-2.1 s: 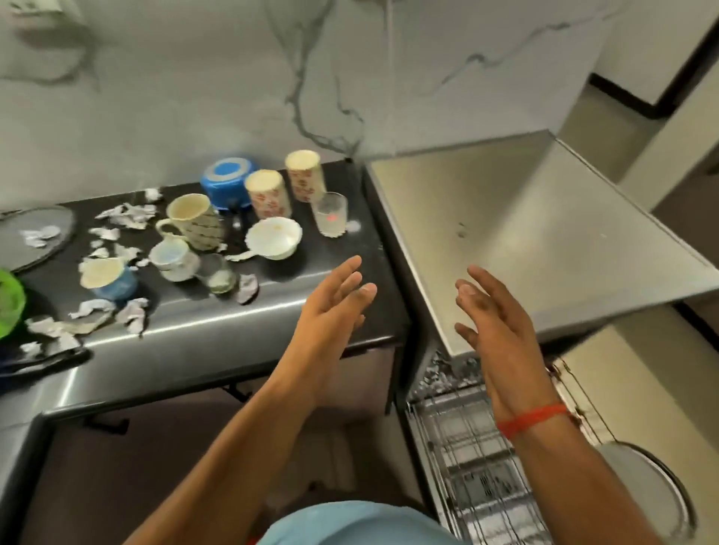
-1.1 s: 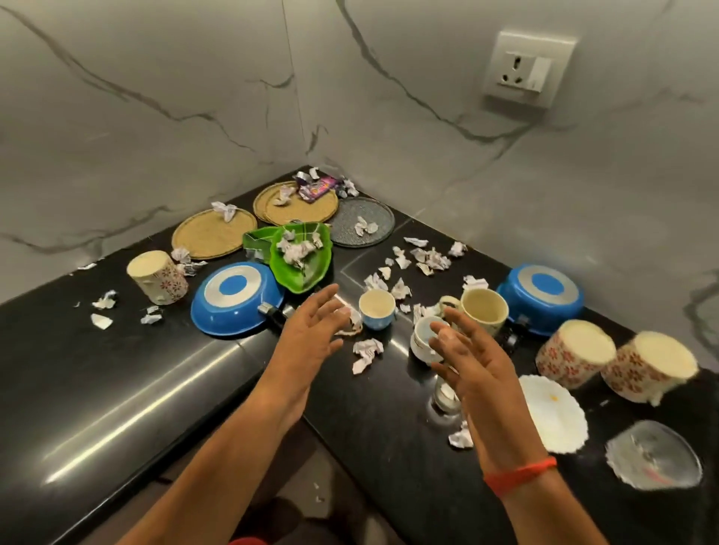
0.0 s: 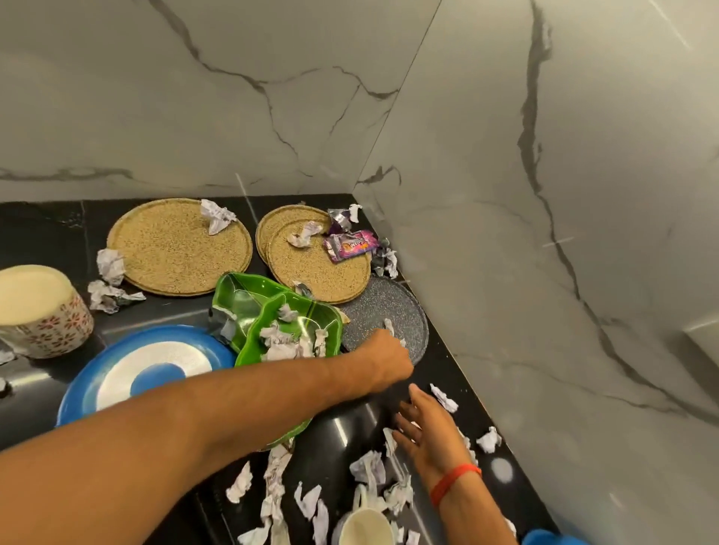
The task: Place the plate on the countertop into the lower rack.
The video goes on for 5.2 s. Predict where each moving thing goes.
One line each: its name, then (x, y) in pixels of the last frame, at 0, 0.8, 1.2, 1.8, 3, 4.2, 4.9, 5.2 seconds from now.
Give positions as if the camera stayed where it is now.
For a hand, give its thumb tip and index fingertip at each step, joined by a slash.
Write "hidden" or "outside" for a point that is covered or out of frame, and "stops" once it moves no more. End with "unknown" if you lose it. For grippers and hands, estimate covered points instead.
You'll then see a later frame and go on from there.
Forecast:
dark grey speckled plate: (427, 349) (529, 398) outside hidden hidden hidden hidden hidden
right hand: (406, 389)/(400, 390) (558, 425)/(539, 419) outside unknown

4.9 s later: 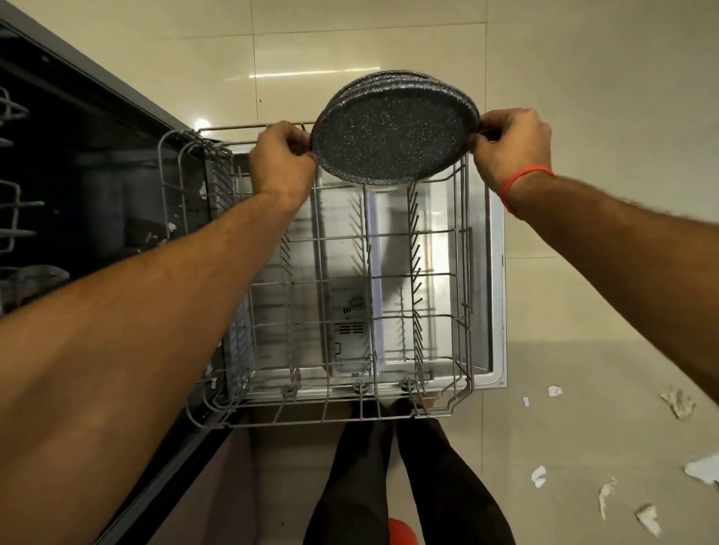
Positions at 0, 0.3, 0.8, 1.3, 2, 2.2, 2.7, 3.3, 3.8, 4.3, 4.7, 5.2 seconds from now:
dark grey speckled plate: (394, 133) (398, 135) (399, 139) (393, 176) (396, 178) (396, 178) (396, 178) (396, 178) (396, 178) hidden hidden hidden
left hand: (313, 155)/(311, 140) (312, 162)/(312, 148) (318, 155)/(318, 143) (327, 173)/(325, 162) (321, 210)/(307, 176) (339, 294)/(321, 261) outside unknown
right hand: (476, 137)/(466, 125) (477, 135)/(470, 121) (474, 146)/(466, 136) (461, 170)/(455, 163) (435, 198)/(456, 165) (411, 283)/(433, 249) outside/(528, 507) unknown

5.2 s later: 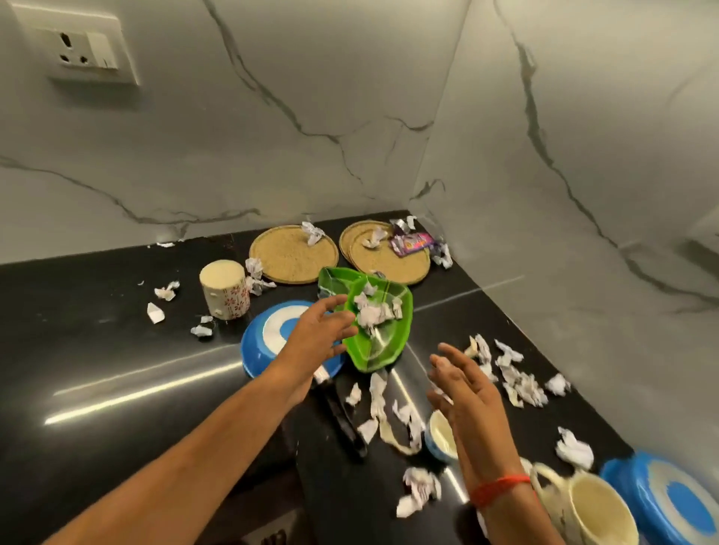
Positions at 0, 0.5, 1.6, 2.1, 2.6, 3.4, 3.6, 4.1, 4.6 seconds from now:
tan speckled plate: (389, 255) (389, 255) (430, 253) (514, 331) outside hidden hidden hidden hidden
left hand: (351, 311)/(350, 297) (360, 248)/(352, 236) (408, 259)/(408, 256) (440, 283)/(446, 296) (716, 508)/outside unknown
right hand: (437, 361)/(436, 344) (407, 258)/(403, 257) (473, 256)/(465, 265) (545, 343)/(530, 341) outside unknown

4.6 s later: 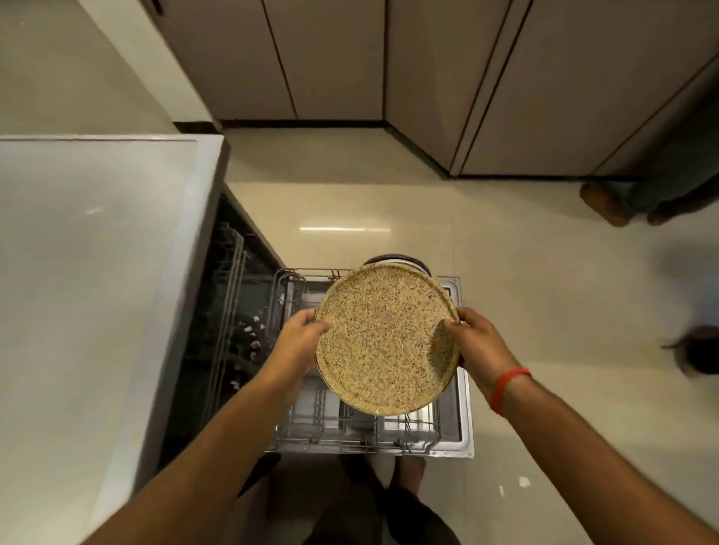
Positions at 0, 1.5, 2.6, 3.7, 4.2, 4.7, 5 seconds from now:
tan speckled plate: (388, 338) (392, 297) (391, 303) (399, 330) (399, 330) hidden hidden
left hand: (326, 320)/(332, 316) (357, 295)/(356, 289) (363, 312)/(356, 296) (339, 446)/(322, 408) outside unknown
right hand: (447, 324)/(436, 315) (430, 297)/(425, 295) (416, 311)/(423, 296) (384, 410)/(387, 368) outside unknown

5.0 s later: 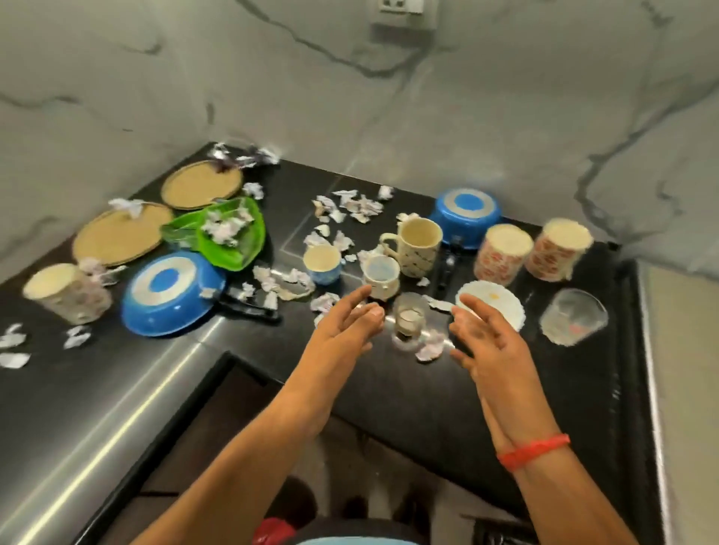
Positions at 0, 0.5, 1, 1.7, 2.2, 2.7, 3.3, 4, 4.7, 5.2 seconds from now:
tan speckled plate: (122, 234) (122, 234) (122, 234) (127, 234) (89, 200) (120, 146) (347, 222) (618, 394) outside outside
left hand: (380, 310)/(376, 285) (243, 274)/(232, 258) (134, 210)/(128, 207) (81, 246)/(59, 244) (34, 182)/(35, 187) (42, 114)/(36, 116) (258, 181)/(277, 199) (585, 264)/(608, 285) outside outside
right hand: (456, 316)/(459, 291) (336, 257)/(332, 237) (188, 198)/(185, 188) (112, 215)/(117, 218) (125, 201)/(127, 205) (178, 164)/(177, 179) (427, 181)/(391, 184) outside unknown

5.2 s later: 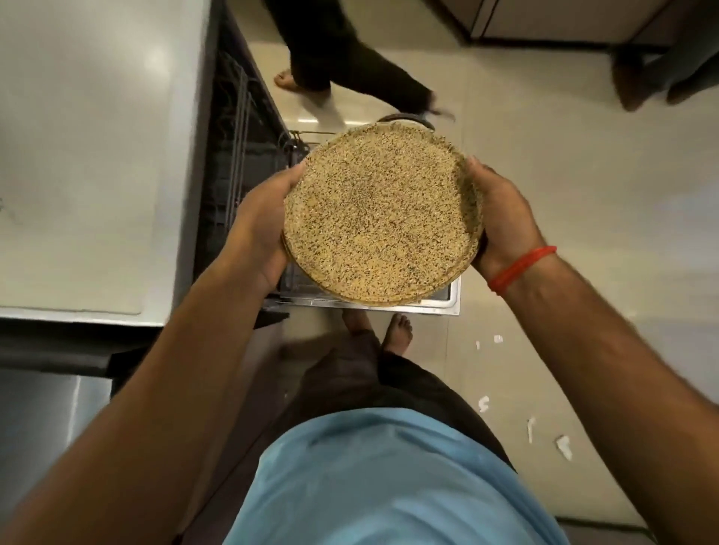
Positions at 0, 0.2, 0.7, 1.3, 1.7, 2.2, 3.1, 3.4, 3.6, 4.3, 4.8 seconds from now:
tan speckled plate: (382, 214) (400, 216) (402, 237) (402, 159) (401, 165) stops
left hand: (299, 168)/(326, 172) (330, 189)/(348, 194) (362, 223)/(369, 222) (367, 160)/(368, 155) (368, 164)/(368, 158) (365, 170)/(366, 169) (371, 170)/(363, 157) (377, 186)/(365, 176) (380, 199)/(370, 189) (234, 229)/(218, 193) outside
right hand: (461, 159)/(433, 160) (466, 187)/(447, 188) (439, 230)/(434, 231) (441, 161)/(432, 160) (437, 167)/(431, 165) (432, 171)/(427, 169) (423, 177)/(432, 165) (402, 193)/(413, 179) (398, 197)/(407, 182) (339, 166)/(336, 132) outside

